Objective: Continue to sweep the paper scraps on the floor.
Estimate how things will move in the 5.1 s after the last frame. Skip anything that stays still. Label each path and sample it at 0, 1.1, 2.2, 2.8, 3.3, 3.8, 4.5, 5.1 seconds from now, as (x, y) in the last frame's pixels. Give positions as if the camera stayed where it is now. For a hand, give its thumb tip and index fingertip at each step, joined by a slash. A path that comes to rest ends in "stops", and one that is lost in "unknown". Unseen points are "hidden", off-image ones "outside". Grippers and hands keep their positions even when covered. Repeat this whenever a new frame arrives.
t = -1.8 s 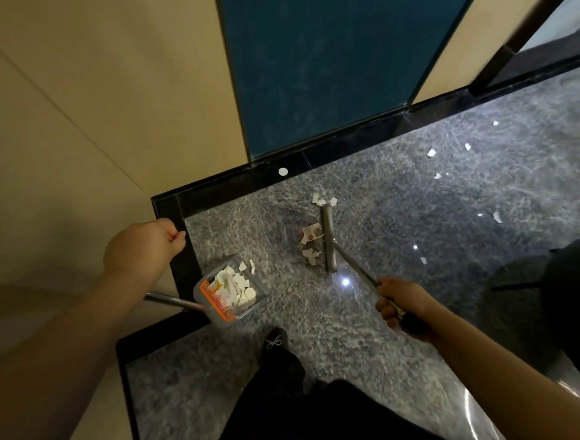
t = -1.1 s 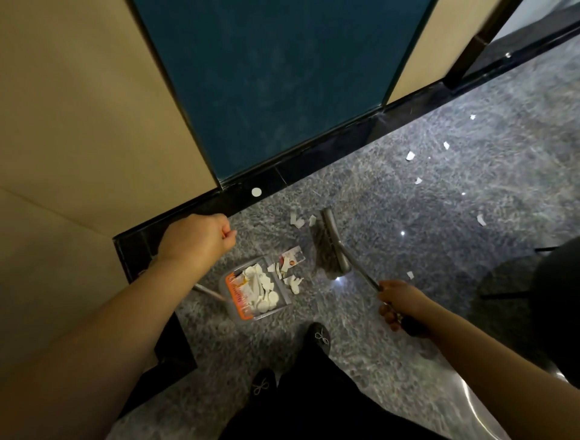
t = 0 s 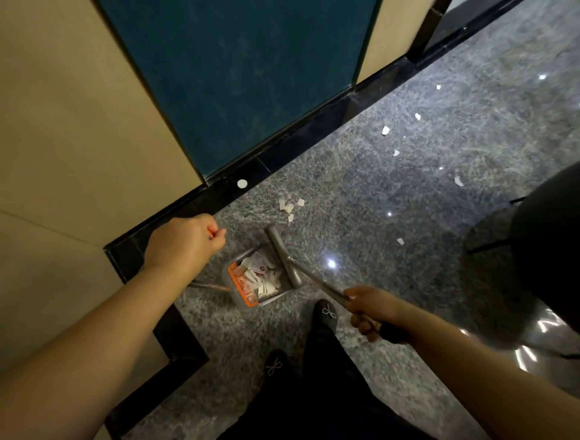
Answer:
broom with metal handle: (294, 263) (494, 241) (326, 175) (238, 153) (228, 132) (231, 136) (284, 146) (328, 145)
gray and orange long-handled dustpan: (256, 277) (411, 232) (269, 190) (218, 174) (199, 146) (188, 132) (232, 126) (251, 135)
round white paper scrap: (242, 183) (242, 183) (242, 183) (242, 183) (242, 183) (241, 171) (259, 150) (290, 115)
red-printed paper scrap: (259, 266) (408, 222) (269, 187) (218, 170) (200, 142) (193, 133) (238, 125) (257, 129)
left hand: (223, 228)/(211, 235) (385, 181)/(374, 187) (222, 161)/(213, 167) (160, 158)/(152, 164) (148, 137)/(140, 140) (144, 106)/(131, 108) (197, 91)/(187, 95) (242, 98)/(230, 97)
right hand: (349, 310)/(338, 303) (520, 285)/(510, 273) (356, 207)/(357, 201) (285, 174)/(280, 169) (266, 145)/(261, 143) (267, 154)/(266, 153) (316, 175)/(316, 171) (352, 178)/(345, 172)

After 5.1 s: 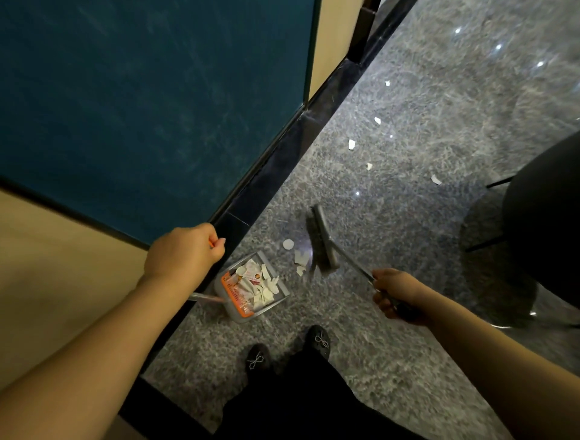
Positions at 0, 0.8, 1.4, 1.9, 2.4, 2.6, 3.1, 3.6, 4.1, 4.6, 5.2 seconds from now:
broom with metal handle: (333, 245) (284, 287) (284, 282) (361, 194) (437, 128) (443, 114) (464, 104) (491, 108) (442, 93) (416, 75) (443, 27)
gray and orange long-handled dustpan: (250, 287) (247, 283) (243, 288) (321, 186) (388, 112) (388, 92) (386, 52) (413, 29) (404, 30) (382, 25) outside
red-printed paper scrap: (254, 273) hidden hidden (323, 179) (388, 105) (389, 85) (388, 46) (414, 24) (403, 25) (382, 21) outside
left hand: (222, 239)/(209, 249) (228, 235)/(217, 243) (214, 252)/(200, 264) (285, 169)/(272, 180) (350, 77)/(340, 86) (356, 52)/(346, 61) (365, 11)/(353, 18) outside outside outside/(339, 4) outside
right hand: (377, 286)/(364, 276) (328, 334)/(314, 328) (332, 335)/(321, 330) (398, 252)/(392, 242) (467, 167)/(457, 165) (469, 152)/(462, 150) (475, 136)/(469, 130) (499, 127)/(495, 122) (457, 113)/(447, 114) (438, 98)/(431, 95) (464, 45)/(457, 41)

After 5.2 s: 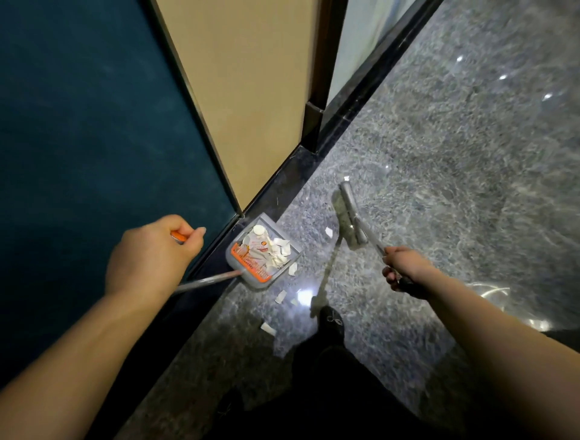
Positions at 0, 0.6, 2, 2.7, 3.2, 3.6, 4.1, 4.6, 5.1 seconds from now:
broom with metal handle: (360, 223) (378, 161) (283, 300) (269, 362) (269, 377) (218, 425) outside (257, 423) (389, 344)
gray and orange long-handled dustpan: (262, 252) (307, 184) (195, 342) outside outside outside outside outside (366, 359)
red-printed paper scrap: (261, 244) (305, 178) (193, 333) outside outside outside outside outside (372, 349)
left hand: (201, 225)/(187, 244) (254, 167)/(246, 184) (121, 308)/(106, 331) (82, 415)/outside (127, 405)/(102, 431) (128, 412)/(106, 435) (105, 431)/outside outside (339, 324)/(318, 332)
right hand: (388, 261)/(379, 251) (403, 179)/(392, 181) (330, 340)/(319, 341) (317, 399)/(307, 403) (317, 417)/(307, 411) outside outside outside (425, 431)/(411, 404)

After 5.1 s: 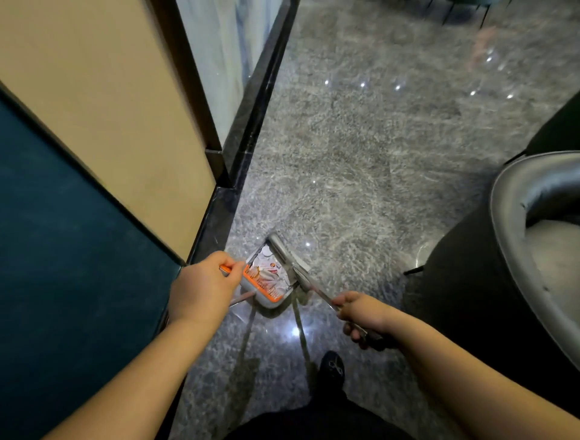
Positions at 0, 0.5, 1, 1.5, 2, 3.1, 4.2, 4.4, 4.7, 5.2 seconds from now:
broom with metal handle: (299, 271) (337, 187) (332, 118) (373, 80) (399, 43) outside outside outside outside outside
gray and orange long-handled dustpan: (270, 275) (316, 174) (310, 97) (359, 58) (388, 21) outside outside outside outside outside
red-printed paper scrap: (271, 267) (318, 168) (314, 93) (361, 55) (390, 19) outside outside outside outside outside
left hand: (241, 259)/(232, 273) (297, 161)/(288, 165) (302, 82)/(294, 84) (350, 43)/(343, 46) (382, 8)/(376, 12) outside outside outside outside outside
right hand: (342, 313)/(330, 304) (368, 221)/(357, 214) (350, 146)/(343, 141) (388, 99)/(380, 96) (409, 59)/(404, 58) (488, 2)/(485, 1) outside outside outside outside

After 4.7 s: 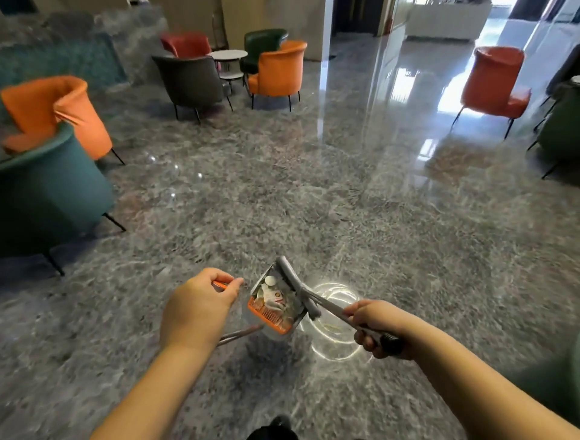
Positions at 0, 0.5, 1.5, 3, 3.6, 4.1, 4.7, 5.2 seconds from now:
broom with metal handle: (308, 294) (302, 191) (306, 109) (317, 68) (323, 55) (324, 49) (331, 40) (329, 36)
gray and orange long-handled dustpan: (277, 301) (281, 181) (293, 98) (308, 56) (316, 43) (318, 37) (326, 31) (324, 27)
red-printed paper scrap: (275, 298) (279, 178) (293, 97) (308, 56) (316, 43) (318, 37) (326, 30) (324, 26)
left hand: (239, 277)/(231, 289) (259, 164)/(254, 168) (282, 91)/(280, 92) (301, 53)/(300, 53) (310, 42)/(309, 42) (312, 36)/(312, 36) (320, 29)/(320, 29) (320, 26)/(319, 26)
right hand: (355, 322)/(341, 318) (328, 210)/(321, 206) (318, 114)/(315, 116) (323, 71)/(324, 73) (328, 59)/(329, 60) (328, 52)/(329, 54) (335, 43)/(335, 45) (331, 37)/(332, 40)

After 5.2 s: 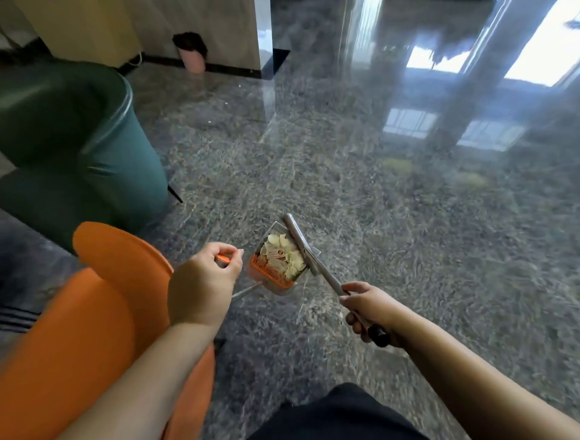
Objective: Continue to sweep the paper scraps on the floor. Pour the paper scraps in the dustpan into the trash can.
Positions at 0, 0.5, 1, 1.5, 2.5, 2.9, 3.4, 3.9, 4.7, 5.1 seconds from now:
broom with metal handle: (312, 255) (276, 140) (239, 83) (226, 46) outside outside outside outside outside outside
gray and orange long-handled dustpan: (279, 259) (254, 122) (219, 70) (207, 28) outside outside outside outside outside outside
red-printed paper scrap: (278, 254) (253, 120) (219, 69) (207, 27) outside outside outside outside outside outside
left hand: (241, 249)/(236, 256) (228, 121)/(226, 121) (198, 67)/(197, 69) (192, 22)/(190, 24) outside outside outside outside outside outside
right hand: (339, 299)/(339, 287) (300, 161)/(298, 159) (259, 97)/(256, 94) (243, 55)/(241, 57) (217, 0)/(216, 5) outside outside outside outside outside

